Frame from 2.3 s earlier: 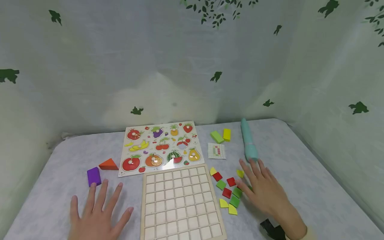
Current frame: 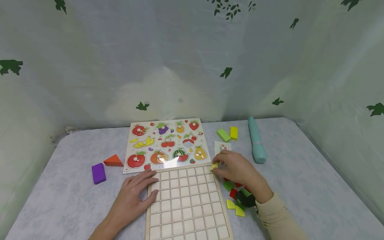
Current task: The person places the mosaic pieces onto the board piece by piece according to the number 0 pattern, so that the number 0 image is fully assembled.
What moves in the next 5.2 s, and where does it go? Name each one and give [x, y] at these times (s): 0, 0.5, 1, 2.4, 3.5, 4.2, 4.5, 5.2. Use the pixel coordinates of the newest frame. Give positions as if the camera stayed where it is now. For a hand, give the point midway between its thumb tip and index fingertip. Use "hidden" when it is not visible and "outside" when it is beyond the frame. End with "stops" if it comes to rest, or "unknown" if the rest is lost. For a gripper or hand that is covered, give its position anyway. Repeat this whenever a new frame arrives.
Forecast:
yellow quarter-circle tile: [214, 167] [190, 173] [176, 181] stops
red square tile: [226, 177] [226, 177] [226, 177] [226, 177] [217, 174] [189, 180] [184, 183] [184, 182]
left hand: [153, 186] [154, 185] [155, 186] [159, 189] [160, 191] stops
right hand: [207, 169] [184, 176] [170, 182] [206, 176] [210, 176] [183, 181] [179, 184] [180, 184]

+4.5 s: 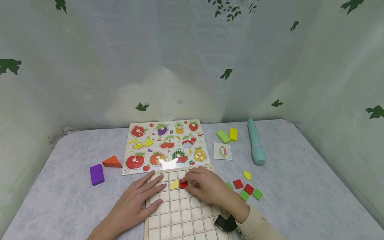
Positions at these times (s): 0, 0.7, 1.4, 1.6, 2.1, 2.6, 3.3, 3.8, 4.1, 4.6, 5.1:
yellow quarter-circle tile: [247, 175] [247, 175] [247, 175] [247, 175] [246, 174] [234, 171] [227, 170] [223, 171] [213, 174] [193, 182] [192, 183]
right hand: [178, 186] [179, 185] [214, 173] [227, 170] [236, 177] [225, 172] [223, 170] [214, 175] [205, 176] [187, 184] [186, 185]

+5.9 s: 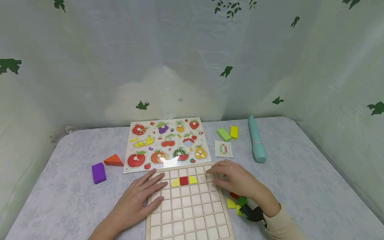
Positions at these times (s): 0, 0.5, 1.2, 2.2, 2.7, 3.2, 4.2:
red square tile: [239, 181] [239, 181] [234, 175] [206, 181] [195, 190] stops
right hand: [204, 179] [225, 175] [226, 177] [200, 183] [191, 192] [190, 192] [231, 184]

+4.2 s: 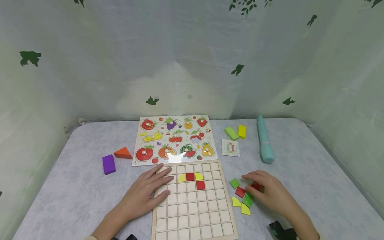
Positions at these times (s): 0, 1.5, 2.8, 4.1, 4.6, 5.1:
red square tile: [240, 192] [222, 191] [201, 195] stops
right hand: [237, 183] [214, 192] [195, 198] [238, 186] [247, 185] [246, 184]

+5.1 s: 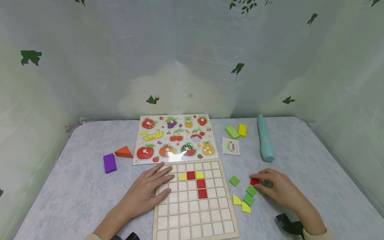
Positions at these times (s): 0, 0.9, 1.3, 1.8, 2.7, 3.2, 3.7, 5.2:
red square tile: [254, 181] [223, 186] [210, 198] [204, 205] stops
yellow quarter-circle tile: [236, 200] [236, 200] [236, 200] [236, 200] [236, 200] [237, 201] [236, 197] [219, 206]
right hand: [246, 183] [215, 188] [202, 199] [195, 206] [219, 202] [228, 201] [229, 198] [210, 209]

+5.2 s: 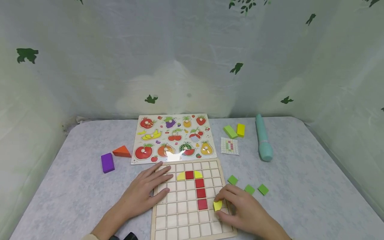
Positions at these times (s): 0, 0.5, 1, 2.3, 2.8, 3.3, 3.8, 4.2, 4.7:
yellow quarter-circle tile: [218, 205] [204, 216] stops
green square tile: [233, 180] [233, 180] [233, 180] [233, 180] [216, 192] [195, 215] [194, 218] stops
right hand: [209, 209] [195, 219] [196, 217] [226, 181] [209, 193] [187, 216] [185, 219] [194, 215] [220, 201]

